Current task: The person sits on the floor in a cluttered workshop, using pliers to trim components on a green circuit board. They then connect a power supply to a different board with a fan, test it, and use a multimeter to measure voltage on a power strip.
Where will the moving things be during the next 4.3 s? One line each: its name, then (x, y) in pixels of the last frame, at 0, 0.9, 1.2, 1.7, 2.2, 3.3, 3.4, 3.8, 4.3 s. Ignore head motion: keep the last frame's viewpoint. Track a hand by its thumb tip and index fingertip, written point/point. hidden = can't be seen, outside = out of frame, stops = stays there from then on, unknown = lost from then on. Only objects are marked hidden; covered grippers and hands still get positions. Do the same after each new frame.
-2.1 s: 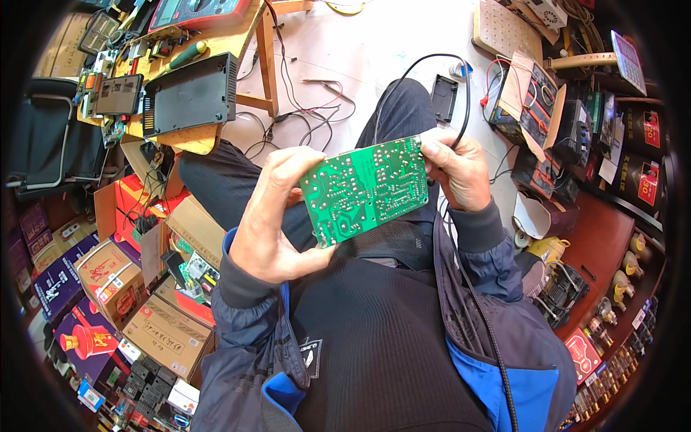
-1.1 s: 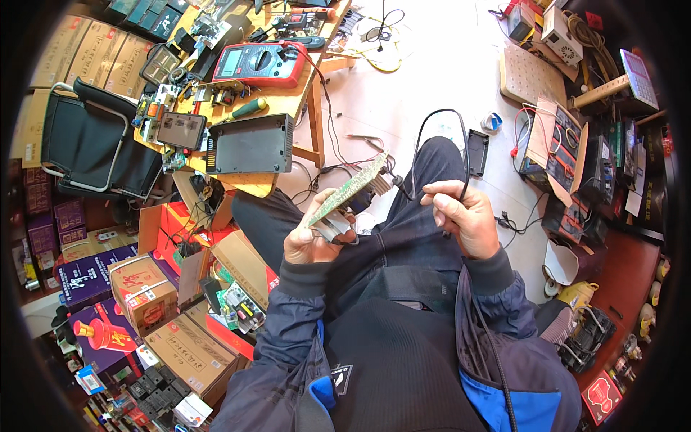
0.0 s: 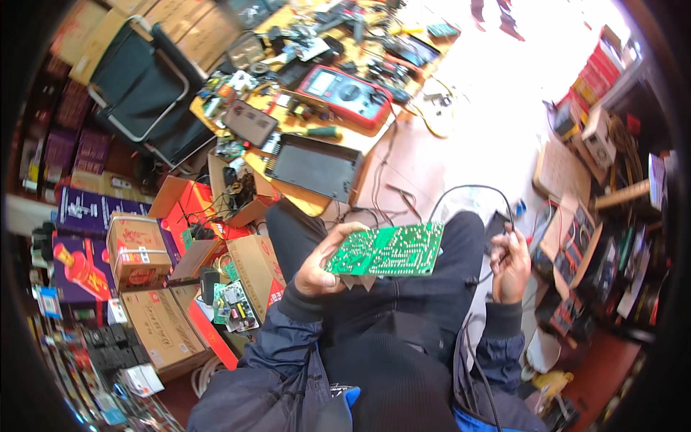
green circuit board with attached black cord and small fan: (385, 251) (354, 270) (320, 256) (287, 253) (290, 252) (302, 255) (303, 257) (300, 258) (305, 257)
left hand: (326, 282)/(364, 226) (313, 300)/(339, 248) (289, 291)/(302, 242) (266, 292)/(269, 248) (267, 294)/(268, 247) (280, 300)/(275, 249) stops
right hand: (515, 235)/(507, 225) (423, 220)/(419, 209) (416, 182)/(413, 172) (375, 142)/(372, 133) (404, 154)/(398, 146) (428, 158)/(421, 152) (416, 131)/(411, 125) (358, 38)/(364, 40) (363, 4)/(360, 11)

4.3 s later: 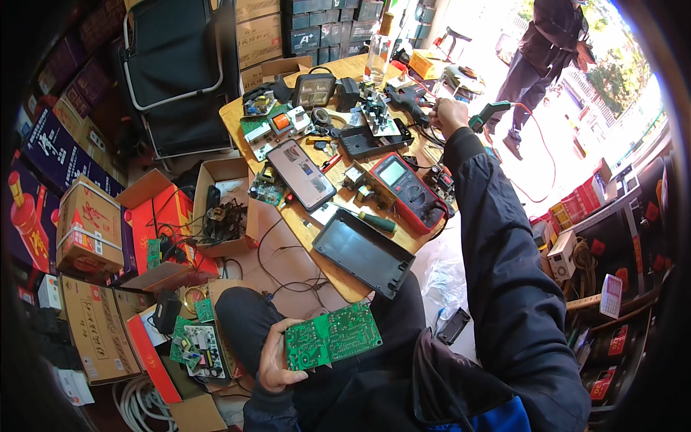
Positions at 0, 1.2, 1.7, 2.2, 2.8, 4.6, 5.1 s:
green circuit board with attached black cord and small fan: (331, 336) (382, 357) (383, 359) (377, 363) (378, 366) hidden (373, 363)
dark-handled wire stripper pliers: (434, 113) (516, 301) (455, 330) (440, 343) (440, 346) (443, 345) (462, 330)
left hand: (304, 372)/(298, 320) (359, 391)/(350, 335) (361, 391)/(356, 338) (348, 394)/(352, 340) (345, 394)/(354, 345) unknown
right hand: (436, 102)/(431, 106) (514, 322)/(509, 320) (461, 347)/(458, 322) (458, 358)/(441, 330) (459, 360)/(444, 336) (461, 359)/(451, 331) (468, 345)/(467, 316)

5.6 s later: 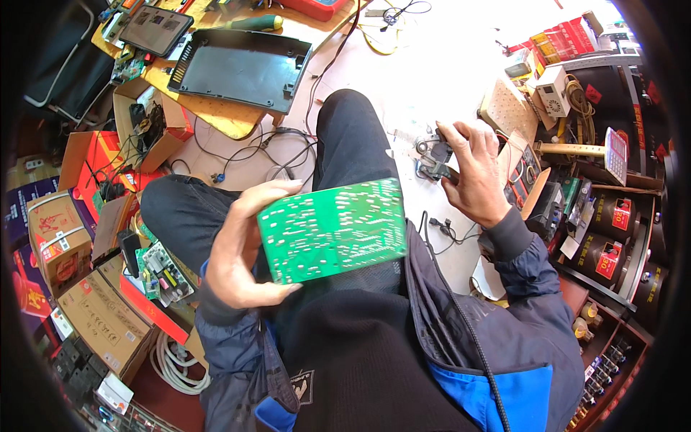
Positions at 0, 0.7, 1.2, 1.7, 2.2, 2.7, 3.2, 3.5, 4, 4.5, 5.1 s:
green circuit board with attached black cord and small fan: (333, 230) (354, 211) (316, 205) (318, 212) (317, 212) (316, 211) (321, 206) (324, 203) (327, 191) (309, 199) (311, 201)
dark-handled wire stripper pliers: (430, 154) (435, 151) (429, 165) (418, 167) (418, 167) (418, 167) (422, 168) (419, 168) (425, 170) (436, 150) (415, 119)
left hand: (296, 286)/(288, 192) (309, 259)/(317, 167) (292, 261)/(266, 180) (292, 266)/(269, 187) (292, 266)/(269, 187) (294, 265)/(268, 187) (297, 254)/(277, 194) (297, 249)/(289, 205) (291, 241)/(308, 213) (291, 248)/(265, 182) (295, 260)/(259, 182)
right hand: (453, 174)/(443, 124) (456, 164)/(445, 116) (453, 183)/(441, 147) (448, 179)/(432, 145) (447, 182)/(430, 145) (446, 186)/(429, 148) (445, 189)/(430, 153) (443, 192)/(431, 157) (449, 200)/(434, 178) (456, 187)/(439, 161) (397, 159)/(391, 133)

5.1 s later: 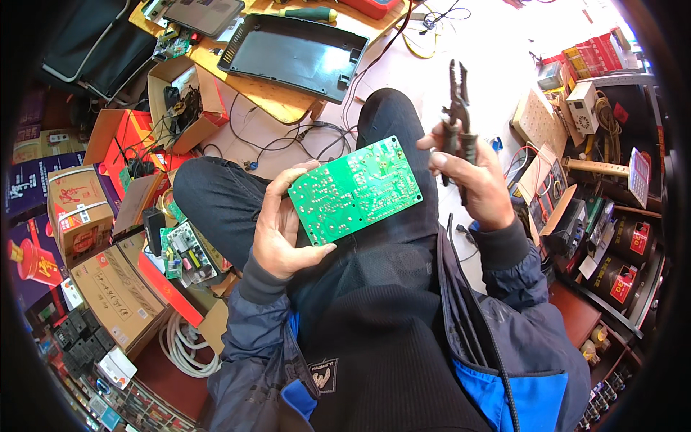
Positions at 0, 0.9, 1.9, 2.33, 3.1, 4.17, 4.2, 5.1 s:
green circuit board with attached black cord and small fan: (355, 191) (362, 198) (312, 186) (265, 199) (274, 197) (377, 169) (382, 168) (407, 98)
dark-handled wire stripper pliers: (459, 121) (450, 116) (454, 128) (420, 44) outside hidden hidden hidden
left hand: (332, 249)/(305, 168) (336, 246)/(314, 180) (268, 249)/(283, 173) (236, 253)/(243, 175) (246, 250)/(247, 176) (299, 220)/(361, 150) (305, 218)/(369, 146) (384, 195)/(392, 111)
right hand: (441, 158)/(435, 134) (427, 162)/(421, 131) (435, 168)/(430, 133) (388, 73)/(412, 27) outside (485, 183)/(481, 163) (477, 188)/(474, 163) (541, 124)/(532, 109)

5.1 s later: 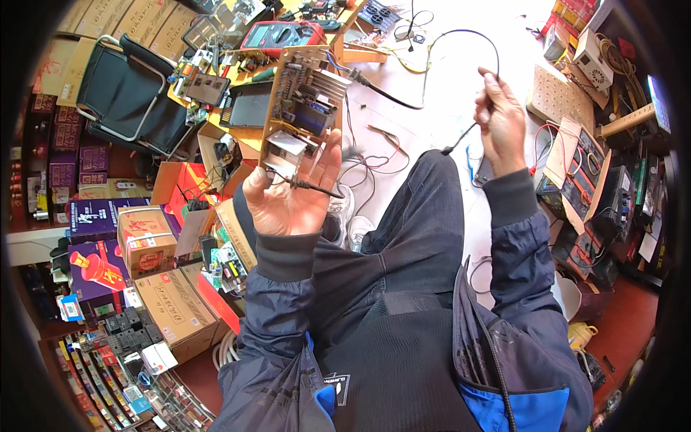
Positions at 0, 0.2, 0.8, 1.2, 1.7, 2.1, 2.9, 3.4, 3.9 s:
green circuit board with attached black cord and small fan: (302, 111) (308, 90) outside outside outside (529, 22) (571, 113) (599, 184) (614, 188)
left hand: (255, 169)/(301, 124) (256, 139)/(306, 104) outside outside outside (445, 12)/(511, 38) (507, 84)/(546, 135) (538, 152)/(537, 182) (532, 174)/(531, 173)
right hand: (492, 80)/(480, 70) (552, 102)/(539, 92) (620, 259)/(620, 240) (581, 287)/(584, 282) (548, 324)/(545, 326) (550, 313)/(542, 301) (612, 189)/(610, 183) unknown

